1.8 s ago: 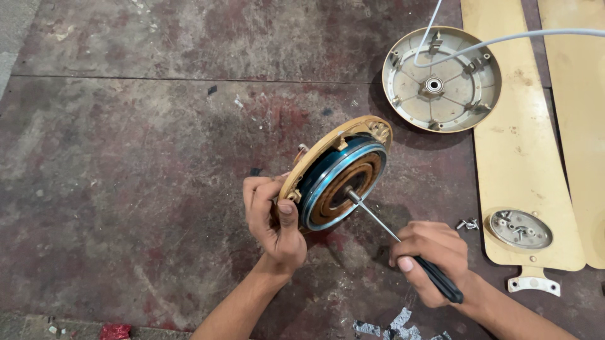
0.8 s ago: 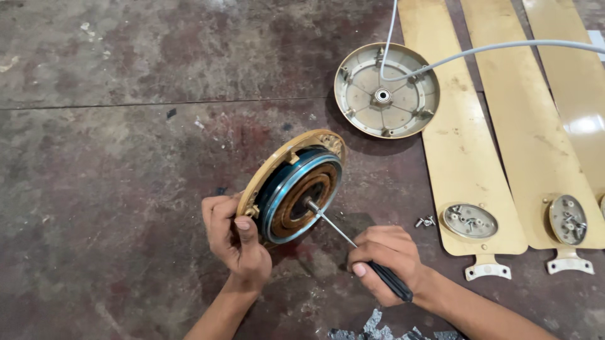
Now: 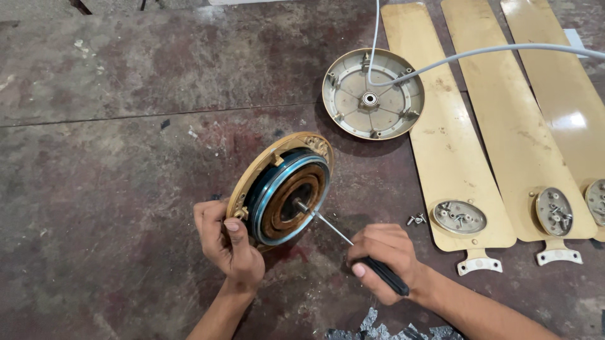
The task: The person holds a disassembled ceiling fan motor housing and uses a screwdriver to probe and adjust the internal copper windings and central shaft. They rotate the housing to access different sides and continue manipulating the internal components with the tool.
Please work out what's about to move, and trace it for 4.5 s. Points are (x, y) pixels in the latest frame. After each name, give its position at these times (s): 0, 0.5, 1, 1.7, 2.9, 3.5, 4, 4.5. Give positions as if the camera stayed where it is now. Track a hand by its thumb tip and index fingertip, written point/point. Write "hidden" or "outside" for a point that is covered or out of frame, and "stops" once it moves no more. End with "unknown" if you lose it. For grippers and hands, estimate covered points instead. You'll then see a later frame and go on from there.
black-handled screwdriver: (362, 254) (350, 256) (349, 260) (340, 264) (340, 245) (343, 255) (351, 235) (350, 233)
left hand: (234, 221)/(244, 206) (238, 224)/(244, 201) (238, 223)/(245, 204) (238, 226)/(247, 205) (245, 227)/(248, 203) (242, 227)/(249, 202) (243, 227)/(245, 201) (251, 229)/(250, 204)
right hand: (356, 265)/(355, 258) (343, 268)/(344, 261) (339, 268)/(342, 263) (328, 273)/(330, 266) (330, 251)/(331, 247) (329, 253)/(328, 253) (335, 243)/(331, 242) (330, 239)/(329, 239)

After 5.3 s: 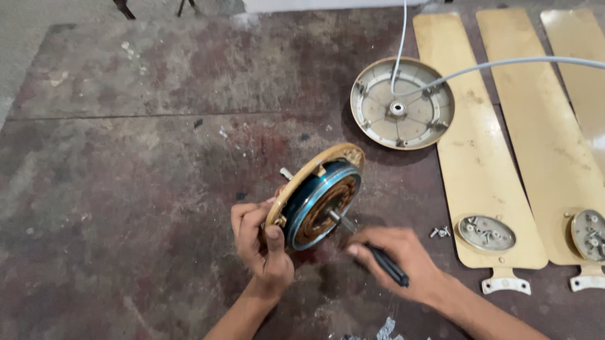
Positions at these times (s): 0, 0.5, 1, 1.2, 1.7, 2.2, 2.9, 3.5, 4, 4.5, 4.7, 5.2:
black-handled screwdriver: (371, 248) (369, 262) (382, 249) (388, 249) (386, 250) (386, 252) (388, 251) (390, 248) (387, 251) stops
left hand: (274, 227)/(278, 206) (277, 227)/(280, 207) (264, 218)/(272, 208) (262, 221)/(270, 210) (266, 225)/(274, 207) stops
right hand: (355, 249)/(353, 245) (359, 254)/(350, 251) (364, 257)/(356, 255) (372, 246)/(366, 249) (371, 255)/(374, 256) (372, 256)/(375, 255) (374, 259)/(377, 254) (378, 265)/(376, 252) (376, 267)/(374, 253) (378, 258)/(376, 251) stops

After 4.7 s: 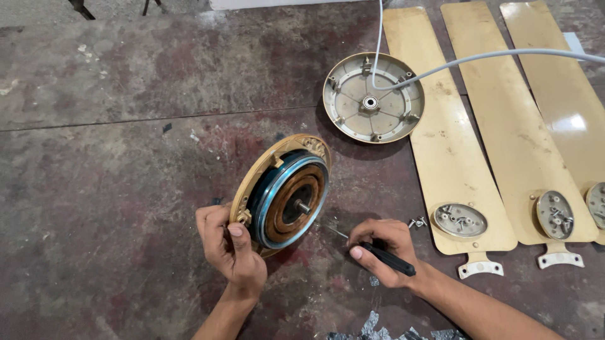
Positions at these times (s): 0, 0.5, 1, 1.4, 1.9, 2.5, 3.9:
right hand: (356, 250)/(354, 243) (352, 250)/(352, 244) (351, 248)/(352, 245) (350, 247)/(353, 243) (351, 245)/(352, 241) (351, 239)/(355, 236) (349, 239)/(353, 235)

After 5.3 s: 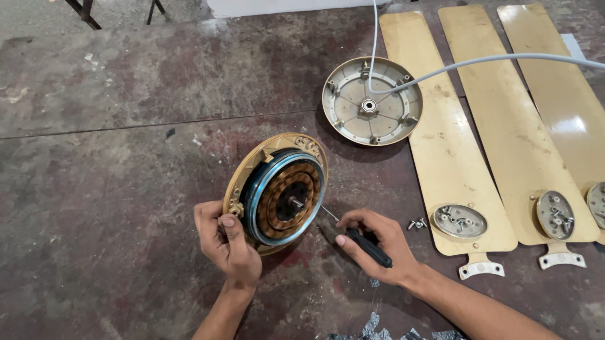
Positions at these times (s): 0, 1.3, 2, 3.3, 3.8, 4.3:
black-handled screwdriver: (355, 236) (353, 231) (355, 223) (352, 200) (348, 193) (348, 193)
right hand: (341, 240)/(343, 224) (342, 234)/(343, 221) (344, 234)/(345, 219) (339, 229)/(345, 197) (336, 232)/(338, 220) (335, 231)/(341, 218)

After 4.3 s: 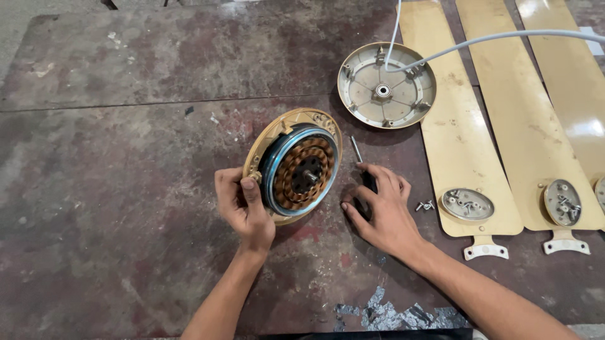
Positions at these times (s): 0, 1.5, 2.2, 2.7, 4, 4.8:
left hand: (249, 180)/(255, 176) (282, 184)/(266, 179) (283, 186)/(268, 174) (281, 188)/(268, 172) (273, 188)/(264, 176) (275, 189)/(266, 172)
right hand: (348, 210)/(354, 197) (321, 191)/(329, 181) (313, 185)/(330, 181) (320, 185)/(331, 177) (319, 182)/(325, 170) (315, 190)/(327, 174)

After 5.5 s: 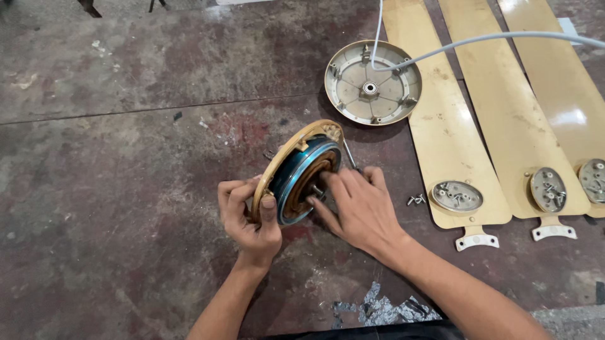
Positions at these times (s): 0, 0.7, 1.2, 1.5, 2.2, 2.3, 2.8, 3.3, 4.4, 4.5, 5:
left hand: (274, 197)/(264, 181) (264, 195)/(261, 182) (265, 195)/(261, 182) (264, 194)/(260, 182) (260, 195)/(260, 182) (259, 195)/(260, 181) (261, 193)/(258, 180) (264, 194)/(261, 181) (262, 193)/(261, 181) (263, 194)/(262, 183) (257, 192)/(258, 181)
right hand: (314, 198)/(326, 181) (316, 197)/(325, 177) (314, 188)/(325, 186) (316, 192)/(324, 181) (320, 199)/(326, 177) (313, 195)/(321, 179) (314, 187)/(326, 184) (316, 192)/(328, 179) (319, 197)/(325, 179) (315, 192)/(322, 184) (314, 183)/(325, 184)

